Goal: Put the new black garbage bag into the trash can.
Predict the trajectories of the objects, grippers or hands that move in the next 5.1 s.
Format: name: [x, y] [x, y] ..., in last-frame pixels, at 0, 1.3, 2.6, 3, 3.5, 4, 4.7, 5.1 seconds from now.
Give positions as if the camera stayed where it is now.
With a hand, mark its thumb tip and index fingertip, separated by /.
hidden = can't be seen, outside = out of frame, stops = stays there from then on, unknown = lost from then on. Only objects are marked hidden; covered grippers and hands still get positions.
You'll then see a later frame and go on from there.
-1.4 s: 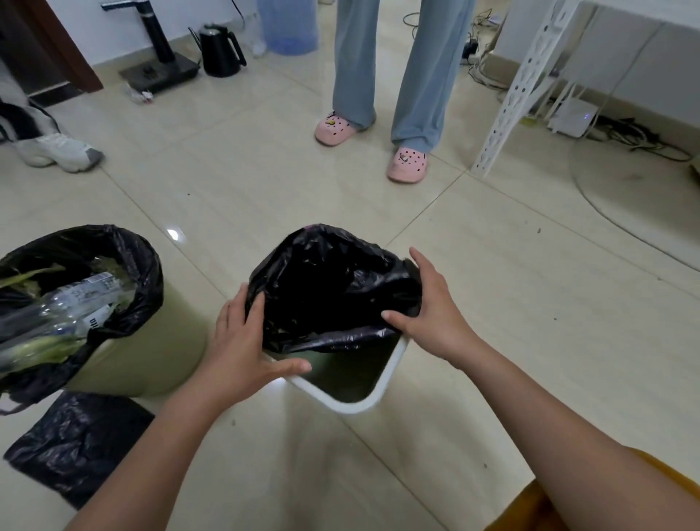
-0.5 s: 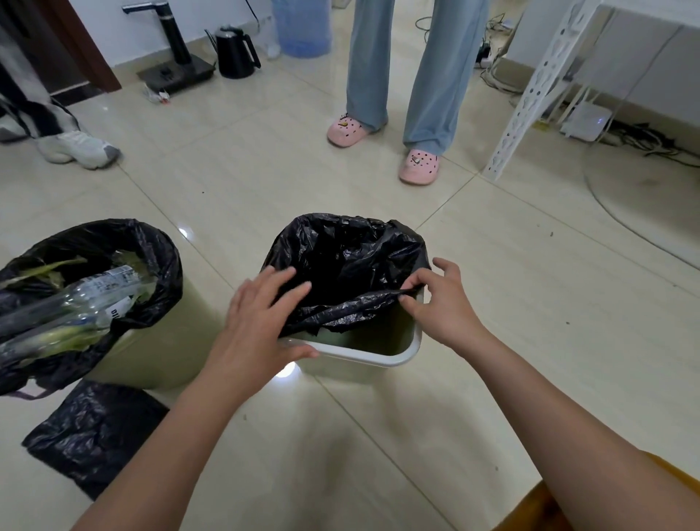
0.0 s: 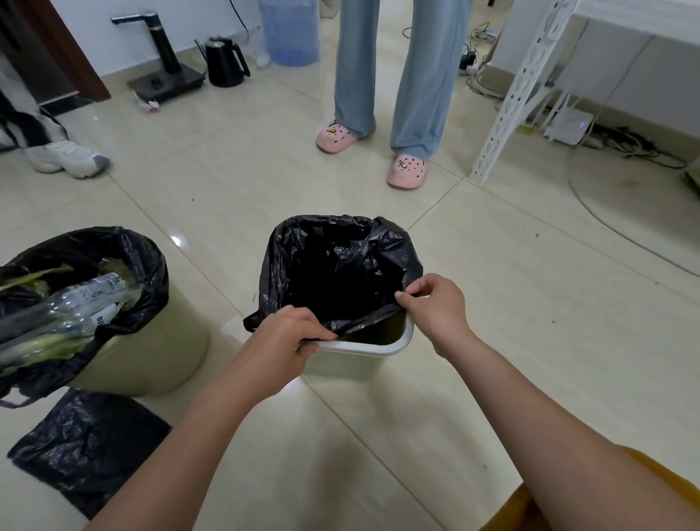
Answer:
square green trash can: [341, 300] [342, 288] [333, 288] [333, 288] [336, 288] [343, 290] [353, 314] [354, 319]
new black garbage bag: [339, 275] [342, 275] [333, 275] [333, 276] [335, 278] [342, 281] [354, 309] [355, 313]
left hand: [317, 342]/[338, 332] [334, 333]/[316, 275] [276, 334]/[257, 292] [279, 341]/[259, 299] [281, 299]/[274, 299] [277, 287]/[261, 276] [293, 278]/[278, 258] [292, 293]/[290, 281]
right hand: [396, 289]/[407, 292] [390, 298]/[400, 269] [363, 344]/[401, 262] [366, 346]/[399, 261] [360, 334]/[401, 258] [372, 295]/[404, 238] [385, 257]/[413, 230] [391, 238]/[384, 260]

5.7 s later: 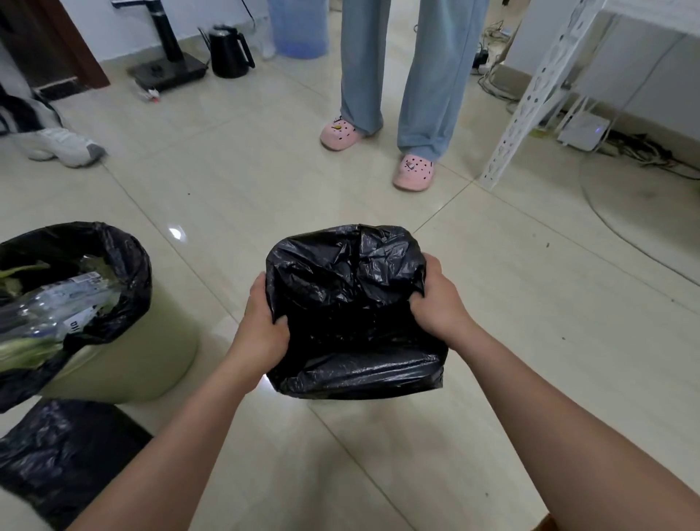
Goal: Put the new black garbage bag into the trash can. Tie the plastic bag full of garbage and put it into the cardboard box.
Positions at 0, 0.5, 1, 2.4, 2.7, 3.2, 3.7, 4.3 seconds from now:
square green trash can: [352, 314] [360, 311] [369, 299] stops
new black garbage bag: [352, 312] [361, 308] [373, 296] [339, 277] stops
round green trash can: [101, 336] [101, 336] [101, 336] [101, 336] [99, 326] [112, 319] [124, 318] [126, 333]
full black garbage bag with purple drawstring: [66, 310] [66, 310] [66, 310] [78, 312] [94, 314] [114, 309] [131, 309] [143, 328]
left hand: [285, 314]/[270, 266] [301, 325]/[284, 262] [316, 354]/[307, 282] [32, 304]/[1, 267] outside outside outside outside
right hand: [419, 293]/[418, 255] [395, 307]/[406, 266] [453, 320]/[432, 265] [196, 337]/[178, 309] [149, 294]/[156, 271] [129, 261]/[149, 254] [149, 251]/[174, 234] [152, 274]/[169, 252]

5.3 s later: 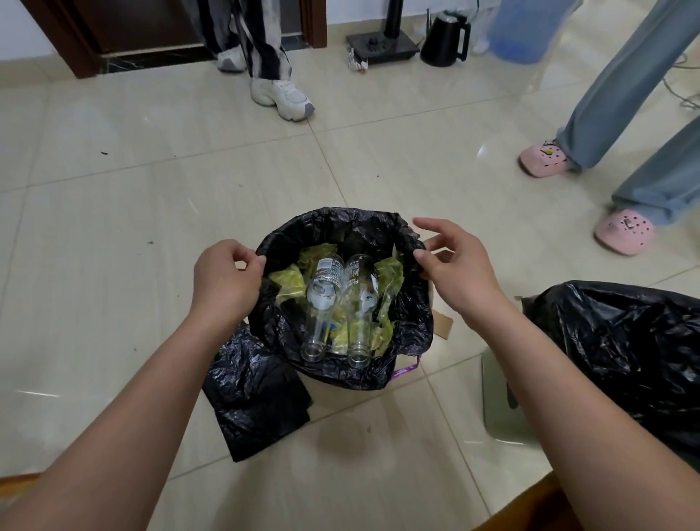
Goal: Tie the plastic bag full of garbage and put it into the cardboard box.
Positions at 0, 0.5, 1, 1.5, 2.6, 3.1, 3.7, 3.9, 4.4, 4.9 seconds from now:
round green trash can: [343, 305] [348, 305] [361, 304] [387, 295] stops
full black garbage bag with purple drawstring: [343, 298] [350, 292] [361, 293] [366, 286] [374, 284] [383, 287] [390, 295] [387, 297] [383, 298] [377, 296]
left hand: [258, 253]/[256, 264] [271, 284]/[266, 260] [303, 259]/[278, 255] [276, 279]/[281, 270] [304, 237]/[318, 241] [346, 195]/[358, 160] [411, 246]/[413, 267] [391, 220]/[410, 231] [383, 220]/[399, 235] [368, 224]/[373, 216]
right hand: [417, 249]/[411, 221] [422, 261]/[424, 270] [425, 318]/[448, 312] [446, 238]/[445, 251] [474, 197]/[465, 180] [471, 181]/[476, 148] [427, 208]/[397, 179] [434, 205]/[424, 185] [392, 223]/[387, 222] [420, 227]/[419, 227]

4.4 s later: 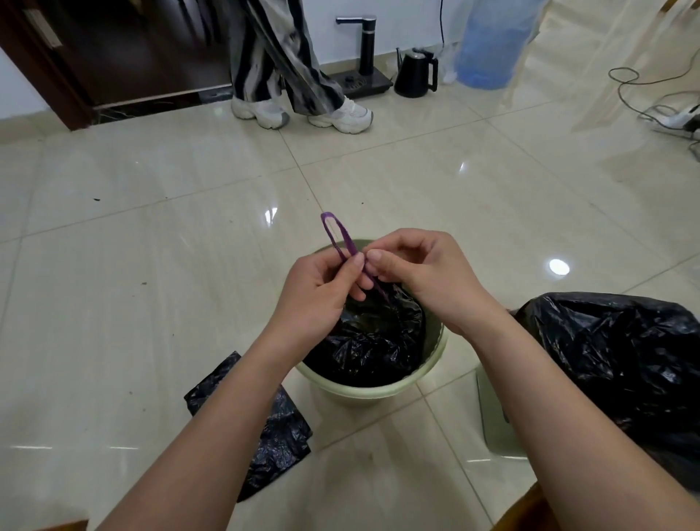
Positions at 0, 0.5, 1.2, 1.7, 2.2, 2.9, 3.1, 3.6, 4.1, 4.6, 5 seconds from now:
left hand: [360, 254]/[376, 266] [347, 258]/[351, 251] [345, 288]/[343, 275] [346, 270]/[344, 259] [319, 245]/[330, 256] [275, 292]/[265, 294] [273, 296]/[263, 297] [315, 246]/[326, 239] [370, 296]/[387, 283] [376, 284]/[378, 285] [393, 300]/[391, 294]
right hand: [370, 256]/[364, 255] [393, 260]/[390, 260] [368, 261]/[348, 272] [356, 272]/[356, 284] [390, 245]/[390, 259] [434, 276]/[446, 263] [441, 280]/[442, 266] [388, 246]/[381, 257] [389, 240]/[384, 259] [419, 233]/[420, 245] [400, 228]/[395, 246]

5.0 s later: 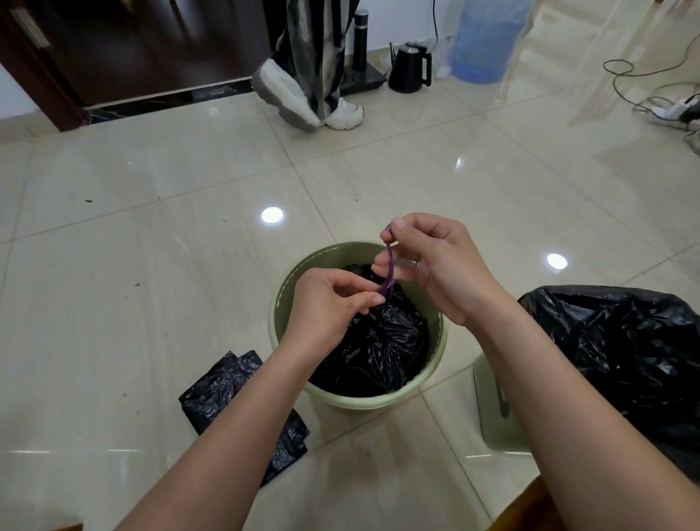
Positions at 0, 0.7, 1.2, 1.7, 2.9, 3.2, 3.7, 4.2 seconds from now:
left hand: [384, 296]/[382, 290] [363, 280]/[360, 283] [367, 303]/[361, 285] [357, 296]/[346, 280] [354, 307]/[344, 311] [352, 317]/[340, 322] [342, 327]/[332, 275] [325, 311]/[323, 319]
right hand: [390, 222]/[385, 241] [377, 289]/[380, 295] [357, 297]/[364, 285] [367, 293]/[353, 286] [404, 287]/[386, 278] [408, 288]/[391, 280] [375, 343]/[399, 298] [396, 331]/[396, 297]

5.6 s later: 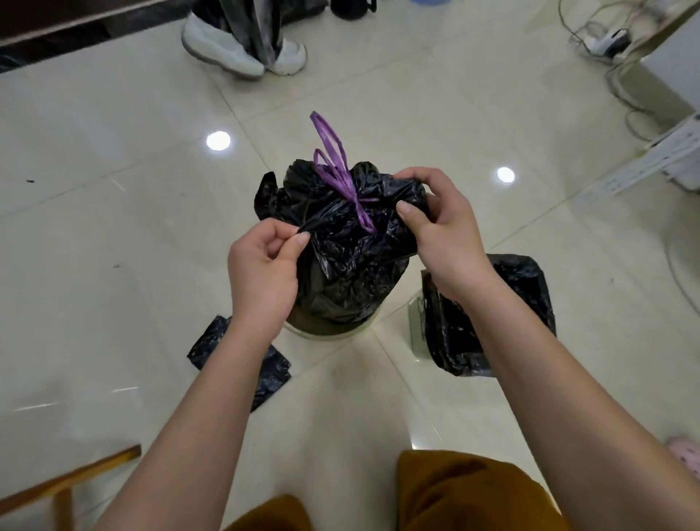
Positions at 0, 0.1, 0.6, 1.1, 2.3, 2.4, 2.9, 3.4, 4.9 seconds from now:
full black garbage bag with purple drawstring: [341, 239] [353, 236] outside hidden hidden hidden hidden hidden hidden
left hand: [304, 231]/[304, 242] [309, 226]/[310, 237] [514, 381]/[611, 458] unknown
right hand: [398, 206]/[390, 179] [418, 199]/[411, 167] unknown

